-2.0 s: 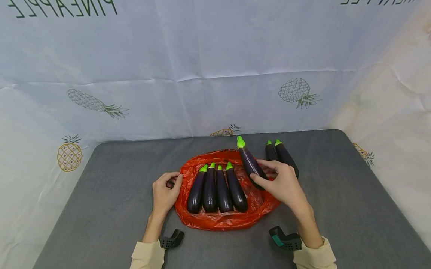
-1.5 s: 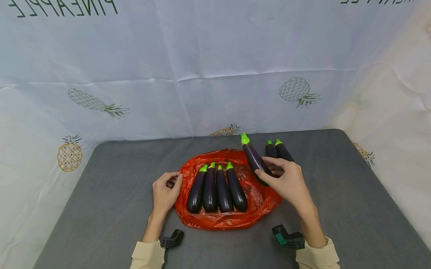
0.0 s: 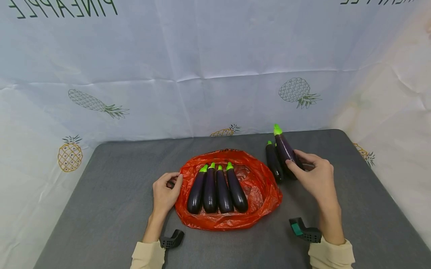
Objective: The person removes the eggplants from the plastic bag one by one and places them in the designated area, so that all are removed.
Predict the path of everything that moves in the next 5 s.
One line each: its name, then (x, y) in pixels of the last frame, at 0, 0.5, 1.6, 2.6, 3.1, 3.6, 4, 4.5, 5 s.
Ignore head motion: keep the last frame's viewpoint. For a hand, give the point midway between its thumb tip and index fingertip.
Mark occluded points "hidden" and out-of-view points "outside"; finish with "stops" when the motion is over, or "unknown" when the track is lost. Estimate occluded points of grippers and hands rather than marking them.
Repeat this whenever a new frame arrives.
dark purple eggplant: (287, 151) (293, 149) (305, 154) (299, 157) (299, 157) (300, 157) (301, 157) (303, 157) (299, 157)
right hand: (293, 156) (300, 155) (313, 158) (307, 161) (306, 161) (307, 160) (307, 157) (312, 162) (307, 163)

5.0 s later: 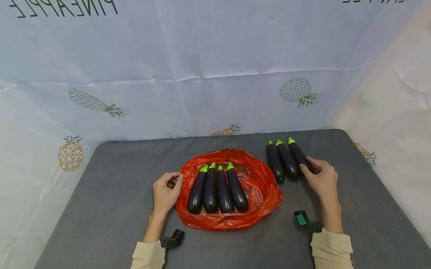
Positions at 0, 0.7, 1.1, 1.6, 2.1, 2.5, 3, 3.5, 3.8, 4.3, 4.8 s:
dark purple eggplant: (237, 188) (237, 188) (237, 188) (237, 188) (237, 188) (237, 188) (237, 188) (237, 188) (237, 188) (237, 187) (240, 179)
right hand: (308, 163) (307, 161) (307, 157) (295, 155) (278, 159) (269, 163) (248, 176) (236, 186) (235, 187) (235, 188) (240, 180)

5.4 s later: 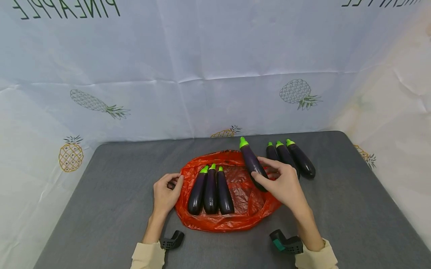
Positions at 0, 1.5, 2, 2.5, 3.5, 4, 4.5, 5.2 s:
dark purple eggplant: (254, 164) (305, 151) (314, 152) (317, 152) (313, 155) stops
right hand: (256, 168) (312, 155) (321, 155) (324, 155) (320, 158) stops

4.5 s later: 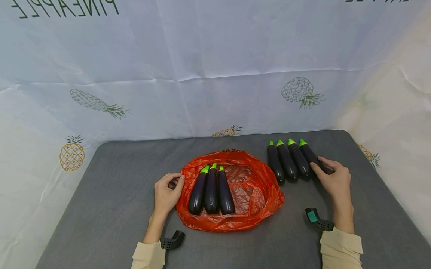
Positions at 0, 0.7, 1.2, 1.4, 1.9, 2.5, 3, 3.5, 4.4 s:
right hand: (320, 162) (321, 160) (325, 157) (325, 157) (320, 155) (302, 157) (274, 166) (252, 174) (229, 188)

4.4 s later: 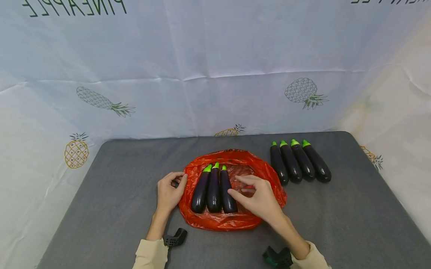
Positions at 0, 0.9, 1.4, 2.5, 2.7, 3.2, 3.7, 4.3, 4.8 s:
dark purple eggplant: (228, 190) (227, 190) (228, 188) (234, 183) (235, 182) (239, 179) (248, 173) (262, 166) (272, 162)
right hand: (231, 187) (224, 194) (226, 192) (232, 186) (234, 185) (238, 182) (248, 176) (264, 169) (275, 165)

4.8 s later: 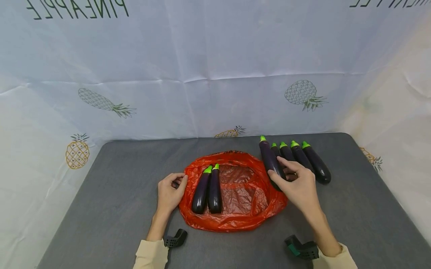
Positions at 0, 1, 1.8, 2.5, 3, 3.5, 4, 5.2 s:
dark purple eggplant: (271, 163) (303, 153) (326, 152) (330, 155) (329, 157) stops
right hand: (275, 166) (309, 156) (333, 154) (338, 157) (336, 159) (336, 160) (336, 160) (333, 154)

